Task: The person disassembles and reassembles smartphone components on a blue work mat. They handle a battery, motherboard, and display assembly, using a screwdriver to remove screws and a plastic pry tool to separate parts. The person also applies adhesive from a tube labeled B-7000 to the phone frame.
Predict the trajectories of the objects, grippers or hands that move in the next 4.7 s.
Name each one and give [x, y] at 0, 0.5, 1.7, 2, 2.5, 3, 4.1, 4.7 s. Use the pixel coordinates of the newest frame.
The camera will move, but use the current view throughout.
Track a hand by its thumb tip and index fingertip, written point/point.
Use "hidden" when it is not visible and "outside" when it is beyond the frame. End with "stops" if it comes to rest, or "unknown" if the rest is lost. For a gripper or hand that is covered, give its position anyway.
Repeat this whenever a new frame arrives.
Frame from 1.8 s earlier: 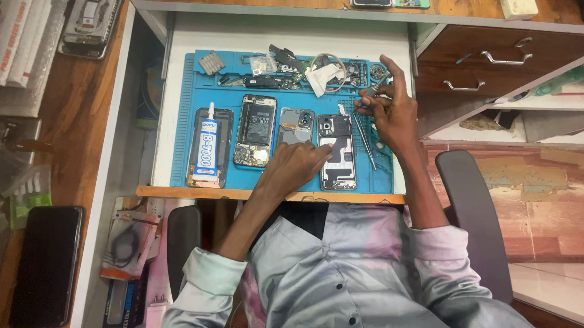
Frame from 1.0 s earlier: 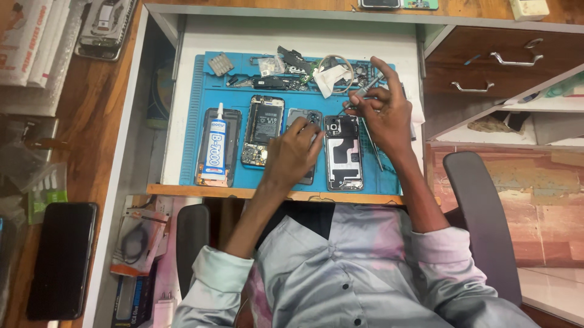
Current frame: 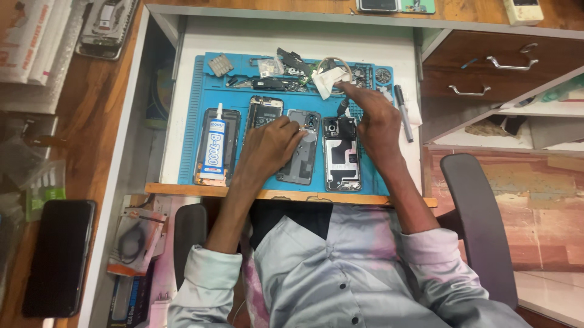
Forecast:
small precision screwdriver: [344, 105] [348, 103] [349, 104] [348, 103] [350, 106] [344, 107] [364, 100] [354, 105]
left hand: [305, 132]/[296, 132] [290, 129]/[287, 123] [273, 143]/[291, 119] [275, 145]/[287, 139] [319, 131]/[320, 125] [478, 164]/[498, 159] [311, 156]/[296, 146] [310, 155]/[297, 142]
right hand: [365, 105]/[341, 78] [349, 111]/[349, 79] [345, 108]/[350, 76] [341, 114]/[347, 78] [355, 109]/[353, 78] [370, 115]/[346, 82] [361, 100]/[372, 67] [343, 111]/[353, 85]

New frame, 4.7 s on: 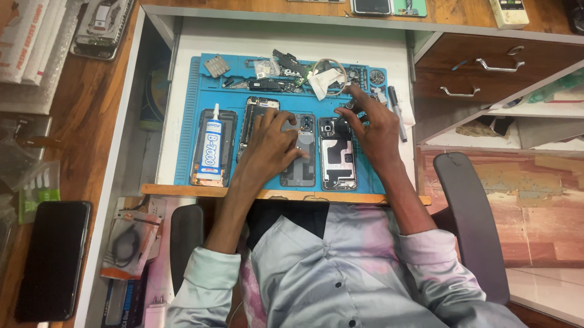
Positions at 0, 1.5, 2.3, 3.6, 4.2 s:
small precision screwdriver: [349, 107] [338, 113] [337, 106] [323, 110] [323, 109]
left hand: [306, 156]/[293, 143] [316, 143]/[309, 137] [299, 154]/[294, 142] [300, 144]/[294, 137] [300, 143]/[294, 137]
right hand: [338, 112]/[347, 87] [342, 114]/[352, 78] [333, 112]/[339, 85] [333, 119]/[318, 92] [327, 117]/[322, 88]

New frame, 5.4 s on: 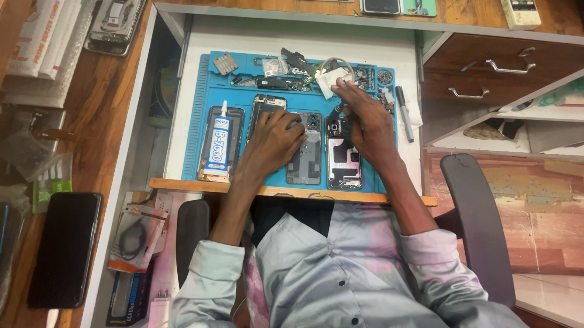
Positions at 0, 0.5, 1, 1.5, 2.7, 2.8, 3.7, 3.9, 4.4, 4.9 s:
small precision screwdriver: [337, 110] [342, 106] [343, 107] [341, 107] [336, 111] [337, 111] [349, 100] [344, 98] [337, 103] [338, 106]
left hand: [304, 139]/[301, 131] [309, 139]/[306, 130] [320, 140]/[315, 126] [320, 144]/[317, 132] [318, 145]/[316, 131] [318, 145]/[316, 131] [314, 143]/[306, 137] [313, 147]/[302, 140] [312, 150]/[299, 141] [305, 130]/[296, 127]
right hand: [349, 111]/[336, 88] [344, 112]/[345, 80] [345, 109]/[348, 78] [344, 110]/[346, 80] [360, 116]/[334, 85] [358, 117]/[337, 84] [344, 100]/[357, 69] [340, 101]/[351, 68] [329, 109]/[336, 85] [360, 112]/[339, 80]

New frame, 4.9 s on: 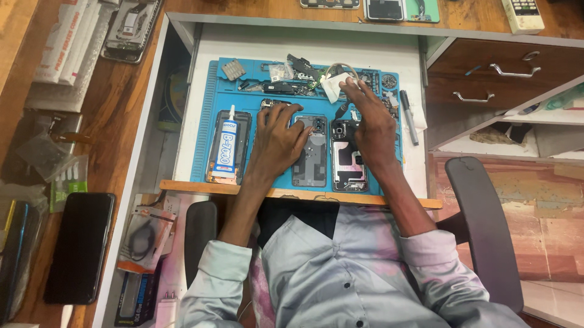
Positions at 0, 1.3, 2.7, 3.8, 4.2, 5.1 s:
small precision screwdriver: [343, 108] [353, 101] [392, 97] [387, 123] [375, 130] [375, 130]
left hand: [310, 132]/[302, 129] [318, 137]/[314, 133] [311, 143]/[304, 145] [341, 162]/[340, 143] [352, 152]/[349, 141] [355, 158]/[342, 118]
right hand: [365, 114]/[344, 83] [348, 108]/[355, 78] [384, 100]/[396, 79] [376, 137]/[381, 112] [371, 135]/[377, 115] [359, 133]/[359, 127]

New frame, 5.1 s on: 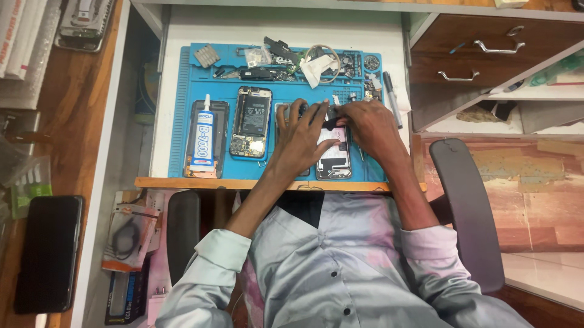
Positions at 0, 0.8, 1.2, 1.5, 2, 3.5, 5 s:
black motherboard cover with graphite flap: [333, 118] [334, 110] [352, 89] [305, 107] [284, 115] stops
left hand: [338, 145]/[323, 103] [339, 144]/[318, 88] [283, 112]/[282, 98] [283, 111]/[279, 114] [273, 108]/[268, 106] [295, 132]/[282, 106] [327, 142]/[327, 137]
right hand: [342, 118]/[342, 112] [346, 112]/[346, 104] [363, 93]/[362, 90] [315, 115]/[318, 106] [285, 126]/[286, 121] [349, 126]/[351, 117] [342, 146]/[353, 132]

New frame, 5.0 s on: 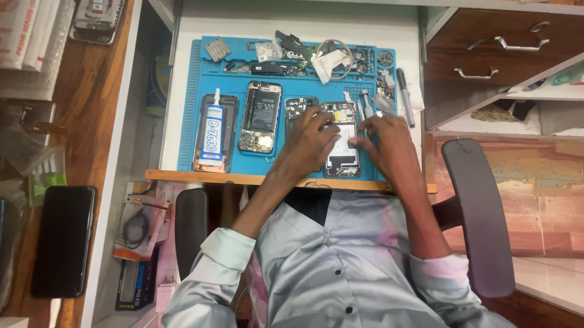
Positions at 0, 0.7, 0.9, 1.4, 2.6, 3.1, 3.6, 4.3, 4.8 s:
opened smartphone with white battery: [341, 139] [339, 133] [340, 131] [336, 133] [321, 144] [321, 147] [322, 147] [343, 130] [338, 133]
left hand: [337, 138]/[337, 132] [335, 154]/[346, 130] [348, 145]/[349, 130] [344, 135]/[347, 120] [318, 137]/[328, 130] [322, 137]/[329, 126] [326, 130]/[327, 125] [326, 128]/[323, 119] [328, 129]/[327, 117]
right hand: [352, 142]/[363, 128] [342, 160]/[359, 131] [342, 159]/[357, 126] [341, 167]/[356, 131] [332, 179]/[340, 139] [331, 179]/[339, 141] [332, 177]/[339, 140] [349, 163]/[362, 129] [345, 167]/[356, 131]

